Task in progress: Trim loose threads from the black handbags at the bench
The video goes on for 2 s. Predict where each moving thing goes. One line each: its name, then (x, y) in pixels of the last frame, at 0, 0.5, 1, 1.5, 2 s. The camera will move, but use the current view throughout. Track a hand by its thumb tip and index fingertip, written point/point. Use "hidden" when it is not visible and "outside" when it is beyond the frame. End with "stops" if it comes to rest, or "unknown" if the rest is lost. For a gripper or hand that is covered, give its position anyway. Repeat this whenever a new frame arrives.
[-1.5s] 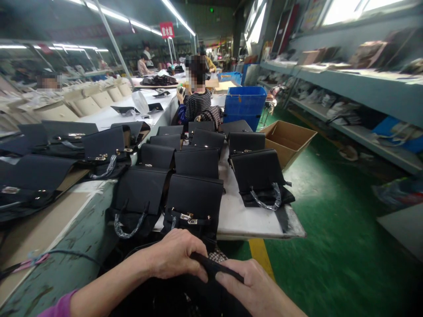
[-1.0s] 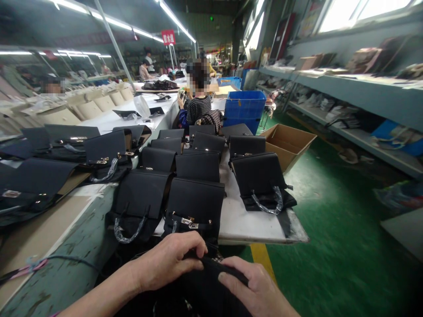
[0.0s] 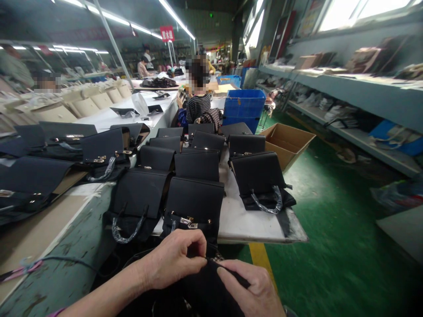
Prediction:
black handbag: (197, 294) (192, 300) (192, 301) (189, 302) (187, 296)
left hand: (203, 260)/(204, 259) (209, 281)/(210, 270) (209, 284)/(207, 274) (208, 275)/(212, 271) (197, 263)/(203, 272)
right hand: (221, 270)/(213, 273) (217, 278)/(211, 287) (218, 279)/(215, 291) (218, 270)/(209, 272) (218, 272)/(211, 277)

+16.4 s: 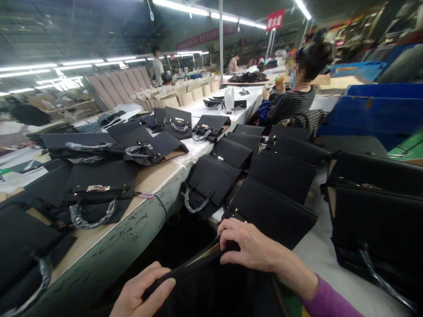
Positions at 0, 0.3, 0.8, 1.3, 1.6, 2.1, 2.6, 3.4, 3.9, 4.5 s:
black handbag: (215, 289) (209, 295) (210, 287) (212, 288) (210, 290) (210, 285) (216, 280) (204, 287) (210, 280) (229, 275)
left hand: (175, 280)/(176, 281) (174, 277)/(174, 281) (174, 276)/(175, 281) (175, 275)/(177, 278) (176, 273)/(176, 279) (185, 262)/(186, 270) (203, 253)/(193, 266) (173, 270)/(157, 290) (220, 254)/(218, 249) (225, 256)/(227, 251)
right hand: (222, 264)/(226, 254) (217, 257)/(223, 254) (221, 244)/(228, 247) (221, 241)/(229, 248) (222, 240)/(228, 247) (224, 238)/(229, 246) (225, 240)/(228, 247) (223, 245)/(227, 252) (224, 245)/(227, 249) (239, 244)/(244, 251)

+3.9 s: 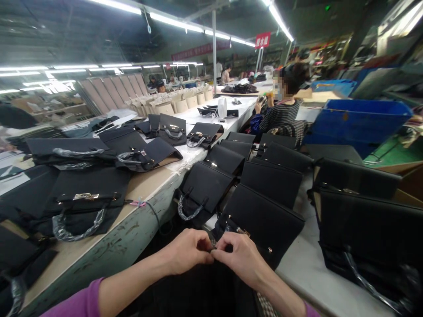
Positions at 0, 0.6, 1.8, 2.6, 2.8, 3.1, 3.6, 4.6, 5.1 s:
black handbag: (202, 291) (220, 284) (224, 278) (238, 277) (237, 277) (237, 277) (232, 277) (243, 300) outside
left hand: (212, 263)/(210, 257) (217, 264)/(219, 259) (223, 249)/(225, 252) (231, 251)/(227, 255) (230, 251)/(227, 255) (230, 252)/(227, 254) (223, 249)/(223, 253) (240, 270)/(239, 261) (207, 280)/(217, 271)
right hand: (216, 253)/(219, 257) (231, 251)/(236, 258) (237, 249)/(239, 254) (249, 250)/(252, 257) (248, 250)/(251, 257) (247, 249)/(252, 253) (243, 249)/(236, 246) outside/(285, 287) unknown

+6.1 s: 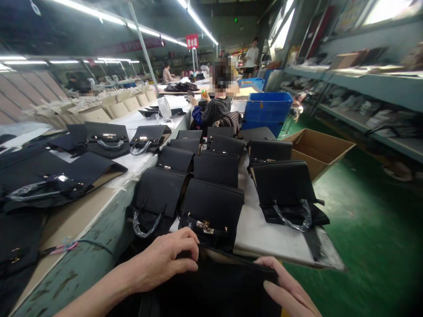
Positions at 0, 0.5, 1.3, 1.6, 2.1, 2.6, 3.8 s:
black handbag: (211, 287) (221, 284) (214, 280) (204, 279) (191, 277) (190, 281) (176, 279)
left hand: (197, 265)/(195, 266) (199, 245)/(195, 251) (201, 242)/(198, 250) (200, 243)/(197, 249) (195, 244)/(192, 252) (193, 246)/(189, 253) (176, 250)/(177, 251)
right hand: (264, 276)/(253, 268) (255, 270)/(248, 261) (248, 259)/(243, 260) (219, 249)/(218, 256) (211, 245)/(205, 249) (208, 251)/(206, 260) (188, 252)/(183, 254)

